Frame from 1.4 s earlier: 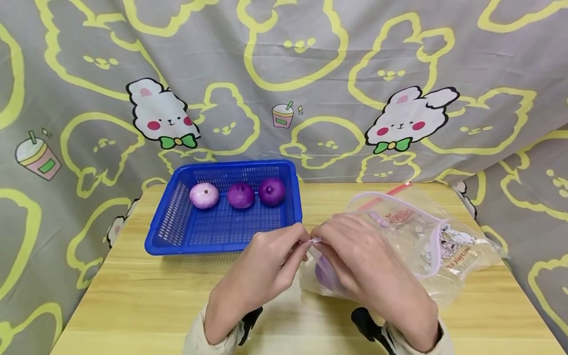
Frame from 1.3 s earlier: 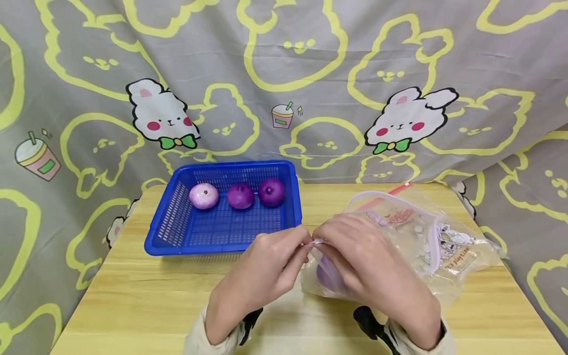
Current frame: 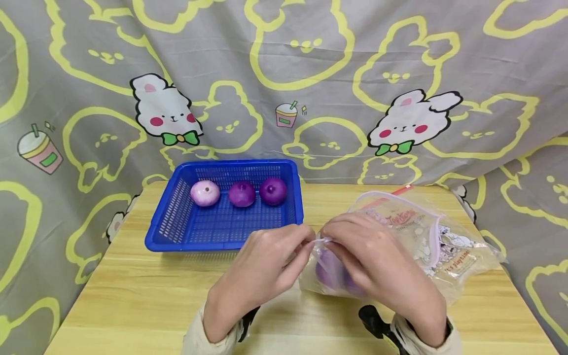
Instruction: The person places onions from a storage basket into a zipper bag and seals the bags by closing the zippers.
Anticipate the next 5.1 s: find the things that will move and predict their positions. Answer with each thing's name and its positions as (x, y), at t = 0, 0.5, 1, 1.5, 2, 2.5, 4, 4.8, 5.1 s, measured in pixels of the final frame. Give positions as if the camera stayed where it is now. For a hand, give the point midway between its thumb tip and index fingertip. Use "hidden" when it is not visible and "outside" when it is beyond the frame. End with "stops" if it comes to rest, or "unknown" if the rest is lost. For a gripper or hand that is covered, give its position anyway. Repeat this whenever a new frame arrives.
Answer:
clear bag of onions with lilac zipper: (364, 248) (359, 250) (353, 252) (351, 252) (348, 252) (346, 253) (335, 251) (341, 250) (341, 252)
left hand: (314, 248) (314, 249) (311, 249) (309, 248) (305, 246) (303, 245) (289, 241) (289, 236) (288, 236)
right hand: (324, 242) (315, 246) (315, 246) (319, 242) (324, 239) (330, 235) (345, 226) (366, 221) (376, 224)

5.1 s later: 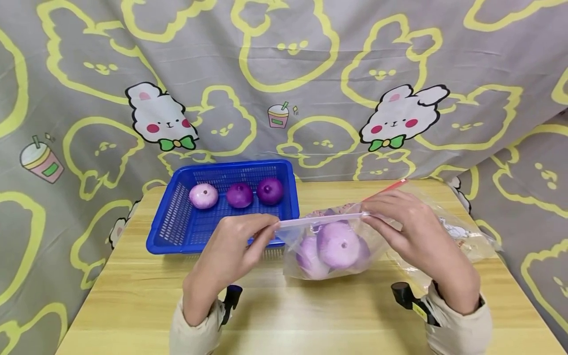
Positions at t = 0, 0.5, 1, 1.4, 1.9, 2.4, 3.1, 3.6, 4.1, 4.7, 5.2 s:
clear bag of onions with lilac zipper: (332, 245) (337, 246) (344, 245) (345, 244) (349, 240) (346, 235) (329, 226) (342, 231) (376, 238) (413, 214) (413, 214)
clear bag with red zipper: (440, 225) (440, 225) (440, 225) (440, 225) (440, 225) (440, 225) (440, 225) (443, 226) (471, 210) (506, 200) (396, 214)
left hand: (281, 231) (283, 231) (283, 231) (282, 228) (283, 227) (275, 218) (275, 225) (287, 237) (324, 262) (354, 265) (303, 229)
right hand: (366, 217) (384, 220) (400, 216) (403, 212) (416, 208) (412, 199) (388, 186) (393, 208) (445, 180) (462, 199) unknown

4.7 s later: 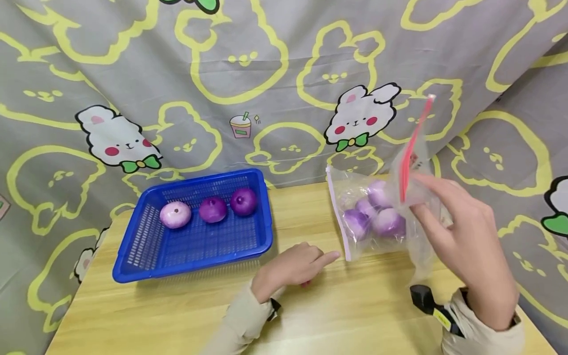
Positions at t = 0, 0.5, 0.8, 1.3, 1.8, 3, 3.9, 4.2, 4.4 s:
clear bag with red zipper: (415, 192) (300, 223) (253, 236) (255, 252) (254, 257) (238, 214) (247, 212) (237, 229) (228, 241)
left hand: (327, 266) (263, 238) (242, 228) (270, 238) (273, 238) (252, 224) (246, 227) (248, 223) (250, 230)

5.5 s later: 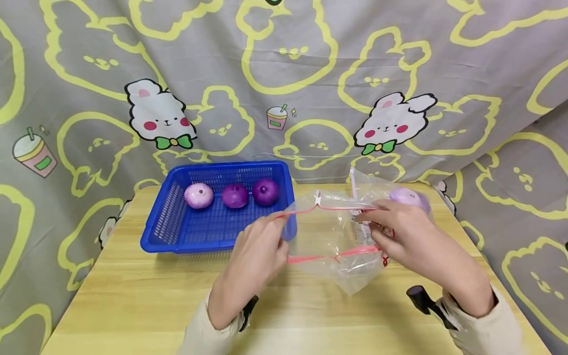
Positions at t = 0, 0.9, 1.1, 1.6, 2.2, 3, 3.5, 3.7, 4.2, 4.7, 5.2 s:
clear bag with red zipper: (335, 237) (332, 223) (330, 222) (332, 219) (335, 222) (334, 224) (335, 224) (334, 224) (332, 223) (327, 220) (327, 219)
purple onion with pale underside: (265, 192) (265, 192) (265, 192) (265, 192) (265, 192) (268, 200) (265, 208) (260, 210) (258, 210) (256, 205) (260, 199)
left hand: (285, 228) (298, 202) (291, 193) (282, 189) (274, 190) (274, 200) (270, 211) (266, 212) (265, 212) (263, 203) (266, 196)
right hand: (366, 224) (342, 217) (339, 213) (341, 211) (349, 210) (346, 211) (347, 212) (346, 212) (343, 211) (340, 207) (340, 206)

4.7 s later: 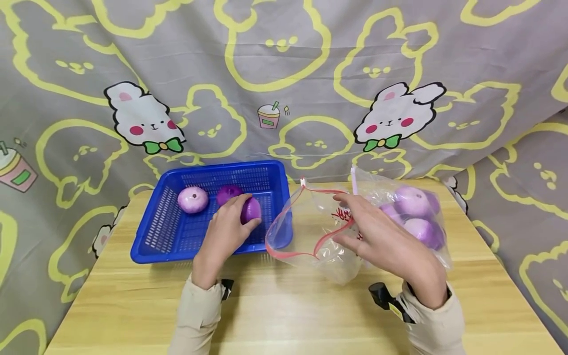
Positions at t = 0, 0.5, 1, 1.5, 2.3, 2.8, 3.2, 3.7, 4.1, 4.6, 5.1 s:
purple onion with pale underside: (248, 211) (250, 206) (276, 204) (302, 224) (332, 238) (343, 257) (339, 256) (341, 258) (339, 257) stops
left hand: (256, 209) (257, 203) (284, 206) (314, 228) (278, 210) (281, 216) (274, 212) (256, 208) (244, 205) (237, 202) (234, 199)
right hand: (335, 215) (336, 214) (333, 214) (333, 220) (347, 233) (352, 235) (349, 228) (348, 228) (346, 228) (343, 228) (339, 229)

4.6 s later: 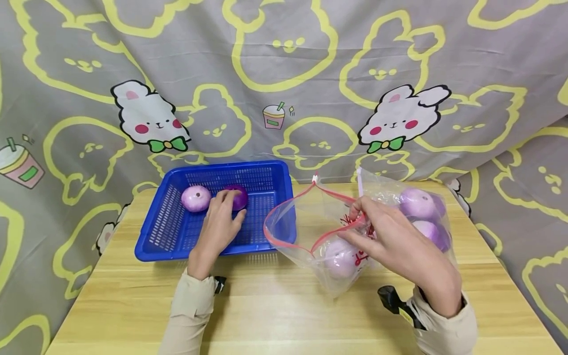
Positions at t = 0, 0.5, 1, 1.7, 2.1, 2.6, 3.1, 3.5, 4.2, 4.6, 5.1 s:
dark purple onion: (234, 197) (235, 198) (236, 199) (242, 202) (246, 212) (238, 220) (235, 209) (233, 208) (233, 206) (232, 202) (235, 199)
left hand: (241, 202) (238, 198) (239, 201) (240, 203) (246, 208) (239, 216) (238, 207) (239, 206) (238, 204) (239, 201) (241, 200)

